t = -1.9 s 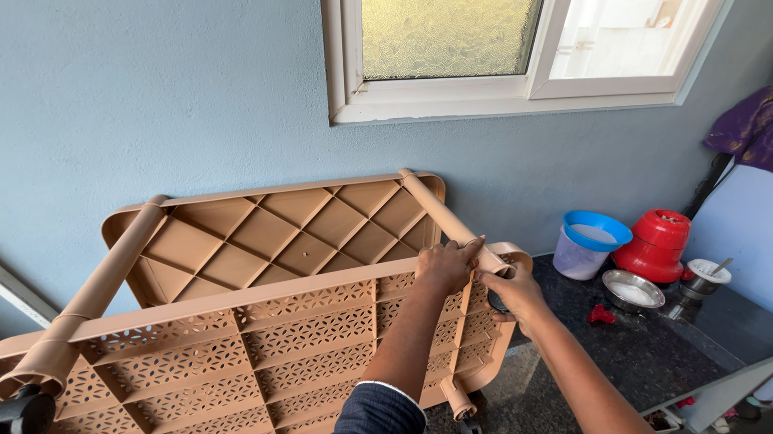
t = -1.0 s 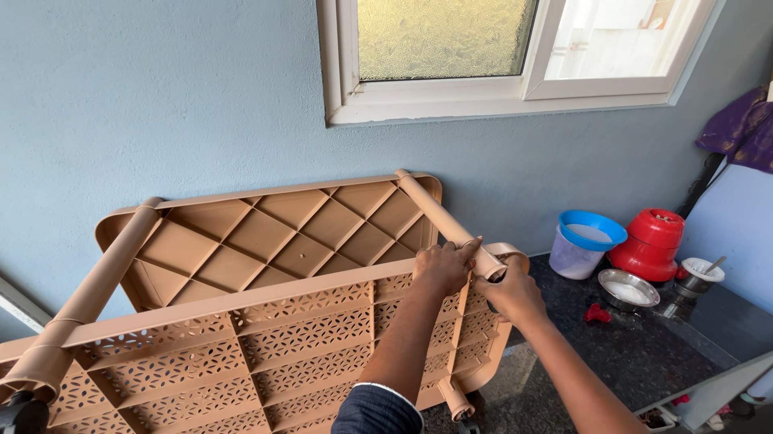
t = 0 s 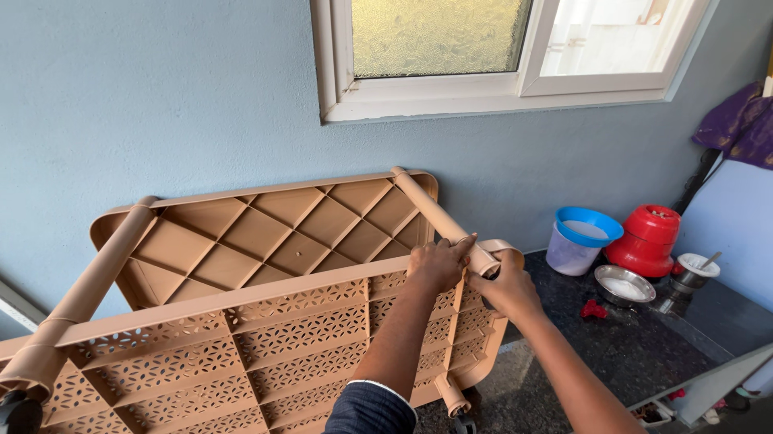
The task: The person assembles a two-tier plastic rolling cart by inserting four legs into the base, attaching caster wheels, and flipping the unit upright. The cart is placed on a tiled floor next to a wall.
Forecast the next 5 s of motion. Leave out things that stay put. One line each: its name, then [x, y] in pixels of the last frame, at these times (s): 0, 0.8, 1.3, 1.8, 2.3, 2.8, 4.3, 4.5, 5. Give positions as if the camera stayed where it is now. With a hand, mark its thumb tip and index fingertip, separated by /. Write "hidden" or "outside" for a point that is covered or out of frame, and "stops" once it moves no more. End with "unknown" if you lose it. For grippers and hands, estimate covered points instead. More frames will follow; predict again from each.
right hand: [468, 280]/[497, 259] [473, 281]/[499, 259] [473, 282]/[497, 259] [472, 282]/[501, 256] [471, 284]/[498, 260] [486, 291]/[496, 262] [490, 297]/[506, 268] [505, 284]/[508, 266] [490, 285]/[497, 266]

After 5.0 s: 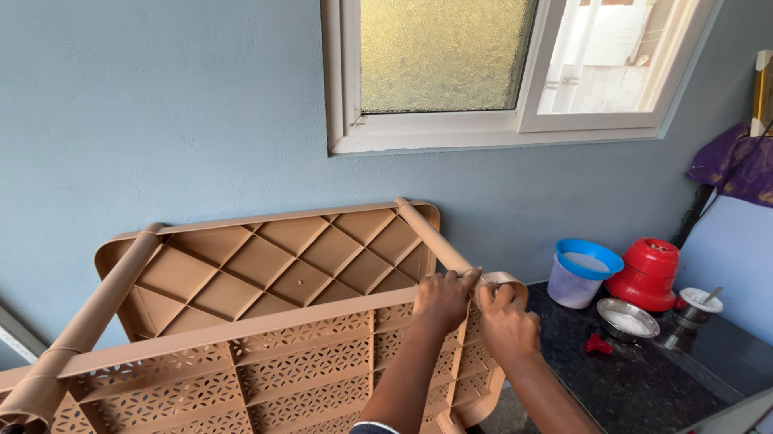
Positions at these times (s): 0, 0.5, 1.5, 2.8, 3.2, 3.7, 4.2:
tan two-tier plastic cart: [278, 323] [275, 326] [277, 331] [276, 333] [277, 336] [267, 344] [267, 355]
black caster wheel: hidden [491, 331] [488, 315] hidden hidden [496, 353] [496, 353]
left hand: [462, 294]/[478, 268] [462, 296]/[472, 268] [462, 298]/[473, 272] [458, 310]/[450, 272] [446, 325]/[449, 286] [453, 323]/[427, 312] [460, 334]/[425, 331]
right hand: [490, 312]/[496, 292] [472, 303]/[472, 306] [470, 323]/[491, 295] [473, 324]/[500, 285] [468, 325]/[466, 277] [462, 258]/[467, 271] [435, 289]/[453, 289]

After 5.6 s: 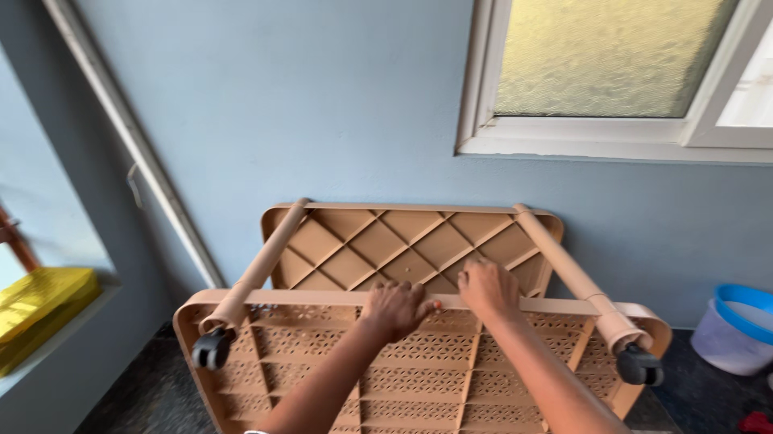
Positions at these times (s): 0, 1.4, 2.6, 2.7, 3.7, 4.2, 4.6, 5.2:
tan two-tier plastic cart: [417, 313] [509, 335] [530, 353] [527, 350] [468, 308] [442, 291] stops
left hand: [442, 305]/[416, 302] [382, 254]/[375, 267] [418, 282]/[388, 262] [416, 280]/[385, 261] [501, 280]/[489, 278] [451, 302]/[450, 258] [434, 282]/[437, 265] [432, 284]/[435, 264]
right hand: [463, 273]/[469, 277] [392, 277]/[387, 294] [383, 311]/[387, 303] [381, 307]/[385, 298] [488, 293]/[500, 270] [493, 296]/[487, 259] [482, 286]/[475, 264] [482, 284]/[474, 266]

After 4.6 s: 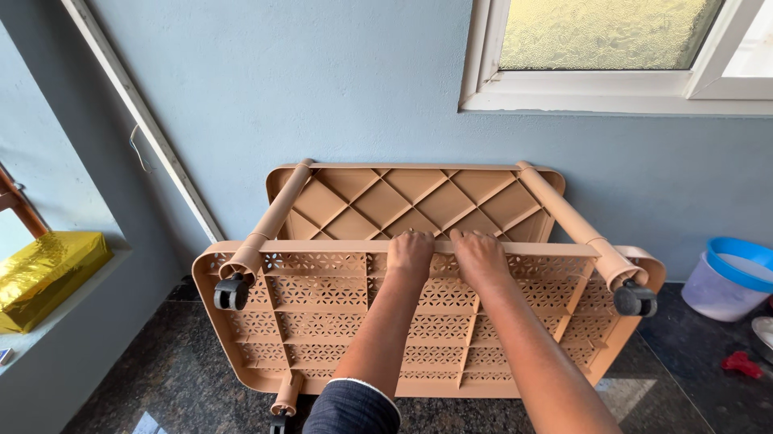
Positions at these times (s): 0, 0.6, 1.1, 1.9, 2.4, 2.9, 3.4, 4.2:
left hand: [420, 260]/[422, 243] [416, 262]/[420, 242] [421, 261]/[426, 243] [429, 268]/[429, 248] [395, 308]/[355, 317] [414, 296]/[416, 300] [429, 292]/[386, 326] [439, 293]/[387, 326]
right hand: [468, 264]/[461, 241] [467, 262]/[460, 244] [477, 262]/[468, 244] [480, 275]/[470, 243] [473, 277]/[477, 255] [463, 286]/[475, 263] [480, 269]/[468, 254] [486, 271]/[480, 260]

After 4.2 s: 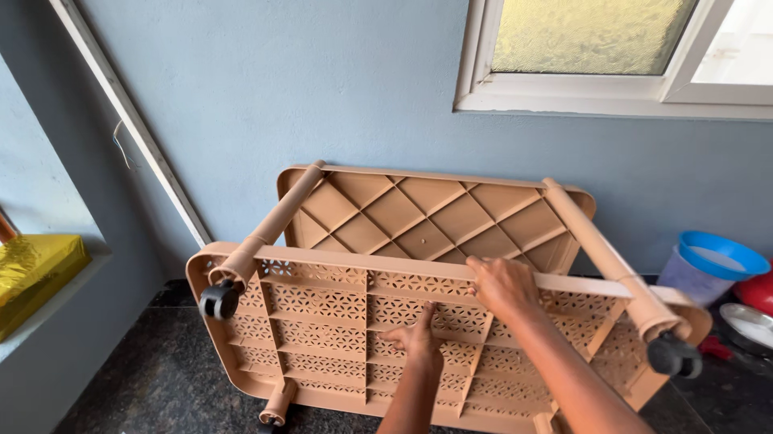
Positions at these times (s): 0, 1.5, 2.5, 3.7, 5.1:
tan two-tier plastic cart: [429, 289] [401, 294] [382, 277] [394, 260] [389, 259]
left hand: [436, 303]/[383, 337] [433, 298]/[438, 288] [429, 320]/[431, 313] [401, 356]/[404, 339] [389, 359]/[395, 334]
right hand: [485, 280]/[479, 269] [562, 285]/[574, 278] [547, 281]/[569, 258] [573, 299]/[601, 276] [452, 349]/[447, 336]

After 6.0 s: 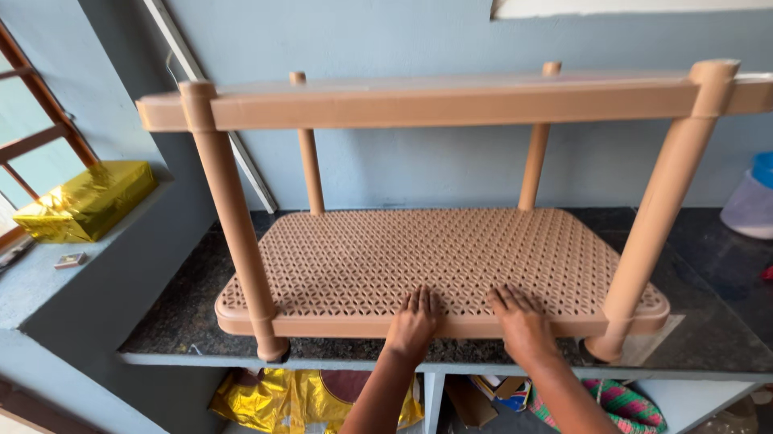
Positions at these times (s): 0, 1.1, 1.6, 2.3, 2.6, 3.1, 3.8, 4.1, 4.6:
tan two-tier plastic cart: [435, 211] [429, 207] [432, 205] [414, 209] [381, 205] [365, 219] [359, 216] [360, 225] [373, 236]
left hand: [419, 328]/[428, 288] [416, 317]/[432, 283] [431, 337]/[432, 300] [408, 342]/[407, 321] [380, 341]/[383, 312] [464, 192]/[461, 168] [484, 169]/[464, 141] [479, 182]/[457, 157] [468, 193]/[449, 168]
right hand: [514, 321]/[492, 288] [511, 315]/[491, 286] [492, 322]/[501, 328] [474, 333]/[464, 318] [441, 332]/[429, 306] [478, 208]/[483, 210] [502, 171]/[507, 148] [496, 187]/[502, 160] [524, 186]/[509, 173]

